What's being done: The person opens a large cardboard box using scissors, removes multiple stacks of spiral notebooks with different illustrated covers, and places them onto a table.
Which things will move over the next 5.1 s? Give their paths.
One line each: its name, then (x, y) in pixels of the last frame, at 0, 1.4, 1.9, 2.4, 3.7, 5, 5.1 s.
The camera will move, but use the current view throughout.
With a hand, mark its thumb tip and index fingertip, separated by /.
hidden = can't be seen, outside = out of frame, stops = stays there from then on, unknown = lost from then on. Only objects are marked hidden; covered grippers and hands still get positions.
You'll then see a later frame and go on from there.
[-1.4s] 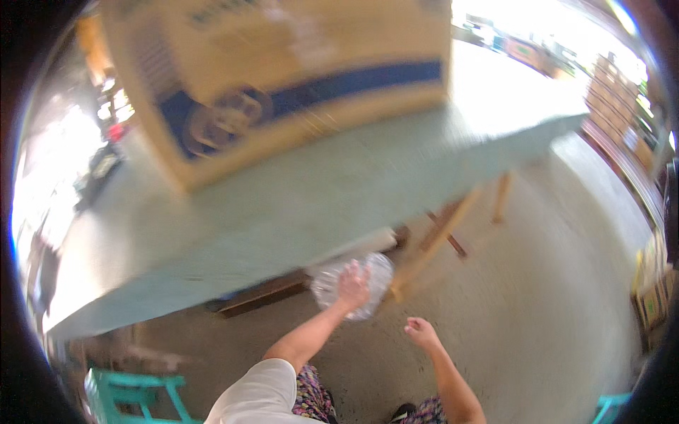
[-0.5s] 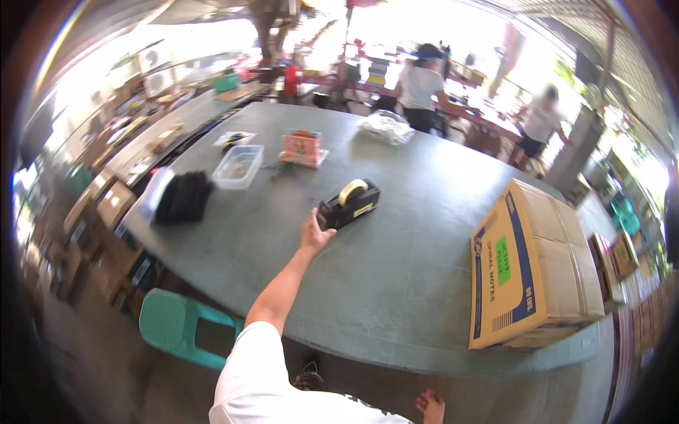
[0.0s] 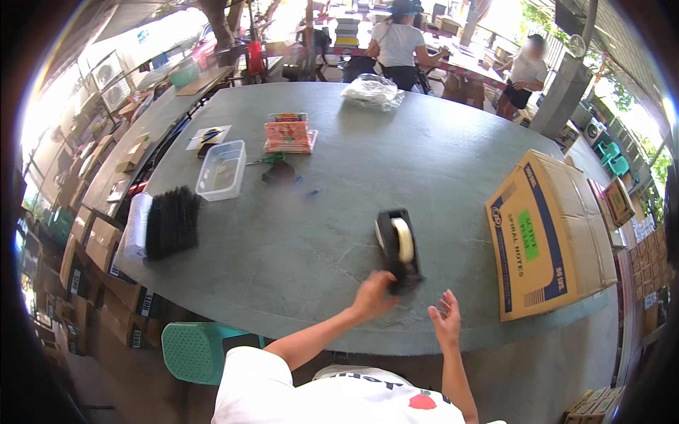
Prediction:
black tape dispenser: (398, 249) (445, 312) (573, 355) (592, 266) (597, 263) stops
green-handled scissors: (268, 160) (276, 146) (376, 148) (360, 296) (554, 326) (569, 298) (570, 298)
left hand: (393, 292)/(386, 276) (273, 150)/(271, 143) (381, 154)/(377, 150) (356, 300)/(346, 278) (542, 344)/(563, 319) (566, 314)/(581, 294) (567, 313)/(581, 294)
right hand: (430, 311)/(445, 297) (439, 344)/(464, 333) (569, 366)/(581, 362) (586, 277)/(593, 279) (594, 290)/(599, 276) (595, 281)/(601, 278) (595, 281)/(601, 278)

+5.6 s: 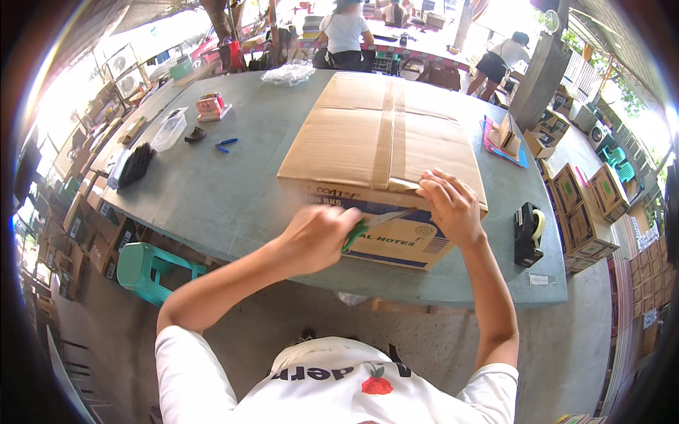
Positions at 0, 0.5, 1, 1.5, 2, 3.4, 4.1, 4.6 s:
green-handled scissors: (368, 224) (374, 244) (387, 226) (375, 238) (360, 170) (365, 81) (376, 76) (398, 90)
large Spiral Notes cardboard box: (384, 173) (384, 173) (384, 173) (384, 173) (386, 170) (369, 156) (373, 129) (395, 150)
left hand: (334, 238)/(352, 224) (377, 262)/(376, 249) (397, 233)/(393, 230) (377, 255)/(378, 244) (343, 176)/(353, 154) (352, 81)/(351, 76) (358, 78)/(366, 76) (390, 87)/(404, 77)
right hand: (421, 190)/(428, 188) (409, 192)/(407, 182) (408, 195)/(406, 185) (409, 185)/(410, 180) (407, 182)/(408, 182) (378, 143)/(397, 151) (424, 85)/(443, 106) (521, 151)/(519, 137)

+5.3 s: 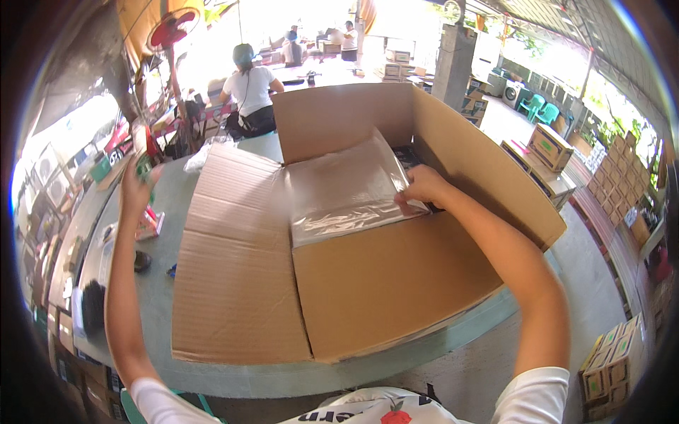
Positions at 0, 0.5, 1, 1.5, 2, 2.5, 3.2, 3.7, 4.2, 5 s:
black tape dispenser: (517, 244) (517, 244) (517, 244) (517, 244) (508, 243) (521, 222) (509, 201) stops
green-handled scissors: (145, 170) (246, 355) (473, 347) (468, 288) (468, 288) (468, 288) (468, 288) (499, 266) (513, 267) (513, 267)
flat clear plastic sheets: (348, 193) (484, 104) (594, 249) (604, 248) (530, 248) (522, 219) (512, 219) stops
left hand: (159, 175)/(146, 159) (248, 353)/(237, 351) (469, 355)/(455, 352) (477, 291)/(470, 277) (509, 280)/(505, 265) (519, 246)/(511, 232) (481, 254)/(472, 242) (493, 278)/(482, 276) (483, 336)/(480, 326) outside/(307, 423)
right hand: (393, 196)/(402, 188) (559, 24)/(557, 12) (574, 251)/(568, 246) (587, 250)/(580, 244) (536, 247)/(535, 249) (516, 216)/(516, 214) (517, 215)/(515, 212) (520, 247)/(519, 243) (612, 306)/(610, 313) (241, 322)/(236, 294)

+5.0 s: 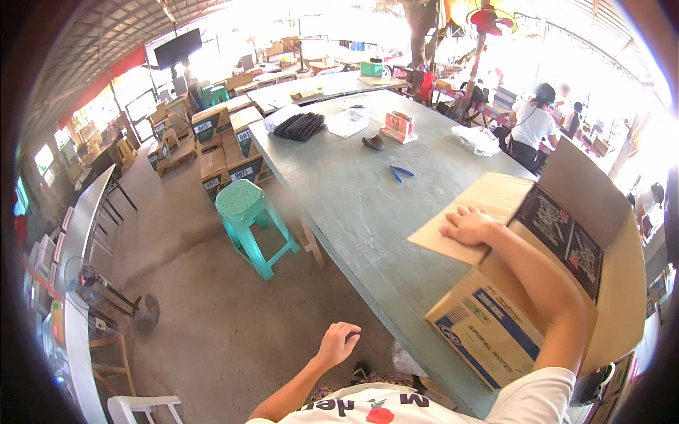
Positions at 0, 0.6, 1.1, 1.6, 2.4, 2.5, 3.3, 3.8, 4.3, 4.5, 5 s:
large Spiral Notes cardboard box: (536, 276) (545, 282) (531, 254) (536, 287) (540, 296) (537, 295) (534, 271) (545, 275) (540, 264) (539, 262) (538, 258)
stack of black Savage notebooks: hidden hidden (525, 273) (525, 273) (525, 273) (525, 273) (525, 273) (528, 271) (526, 272) (527, 271) (530, 289)
left hand: (356, 338)/(357, 332) (362, 230)/(365, 227) (393, 179)/(393, 173) (431, 219)/(434, 213) (451, 311)/(482, 269) (452, 311)/(483, 271) (451, 327)/(489, 286) (463, 316)/(480, 269) (451, 284)/(464, 262) (446, 271)/(457, 257) (438, 213)/(442, 208)
right hand: (439, 232)/(447, 220) (550, 236)/(558, 256) (497, 360)/(507, 368) (258, 255)/(258, 238) (587, 362)/(590, 368) (589, 358)/(591, 362) unknown

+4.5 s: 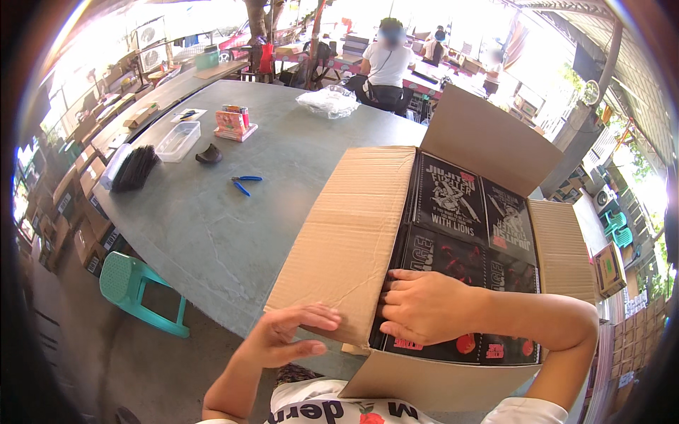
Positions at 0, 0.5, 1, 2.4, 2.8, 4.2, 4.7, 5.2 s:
large Spiral Notes cardboard box: (451, 265) (447, 255) (447, 255) (447, 255) (447, 255) (441, 278) (444, 270) (444, 268)
stack of black Savage notebooks: (438, 284) (448, 295) (460, 272) (319, 203) (173, 147) (174, 182) stops
stack of black Savage notebooks: (511, 283) (511, 283) (511, 283) (511, 283) (511, 283) (494, 304) (497, 299) (498, 298)
left hand: (322, 350)/(330, 326) (273, 286)/(279, 271) (255, 245)/(254, 234) (246, 205)/(280, 201) (172, 168)/(172, 160) (475, 271)/(468, 280) (484, 239)/(470, 250) (506, 259)/(477, 261)
right hand: (383, 329)/(395, 318) (387, 337)/(412, 320) (429, 337)/(420, 310) (584, 305)/(561, 307) unknown

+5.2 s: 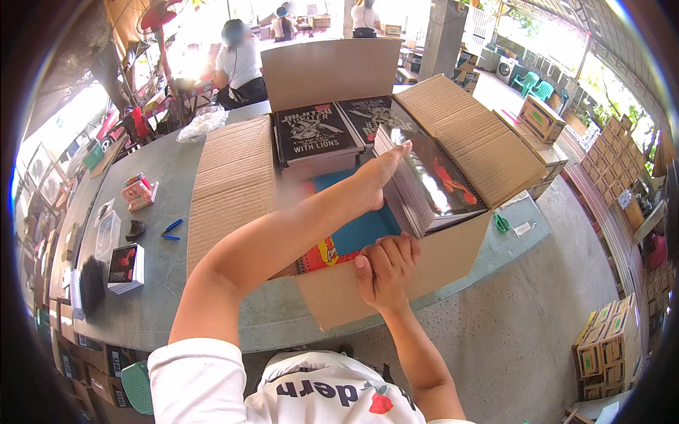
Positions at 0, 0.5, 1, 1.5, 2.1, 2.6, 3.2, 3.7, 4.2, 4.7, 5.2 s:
stack of black Savage notebooks: (125, 268) (125, 268) (125, 268) (125, 268) (125, 268) (125, 268) (132, 267) (116, 260) (116, 264) (115, 267) (60, 241)
stack of black Savage notebooks: (430, 180) (428, 181) (435, 182) (410, 128) (83, 238) (106, 259) (122, 272) (102, 261) (107, 257) (110, 259) (61, 235)
left hand: (409, 144)/(392, 165) (410, 146)/(388, 166) (399, 141)/(407, 162) (362, 118)/(370, 118) (97, 244)/(101, 240) (115, 275)/(124, 276) (110, 257)/(126, 256) (117, 292)/(110, 271) (117, 273)/(118, 264) (105, 279)/(121, 273) (81, 262)/(81, 258)
right hand: (359, 256)/(365, 257) (356, 255)/(363, 257) (358, 255)/(366, 253) (379, 355)/(358, 322) (139, 282)/(148, 301) (149, 251)/(158, 258) (141, 239)/(153, 234) (121, 224)/(127, 219) (113, 254)/(125, 247) (129, 254)/(143, 251) (64, 270)/(61, 219)

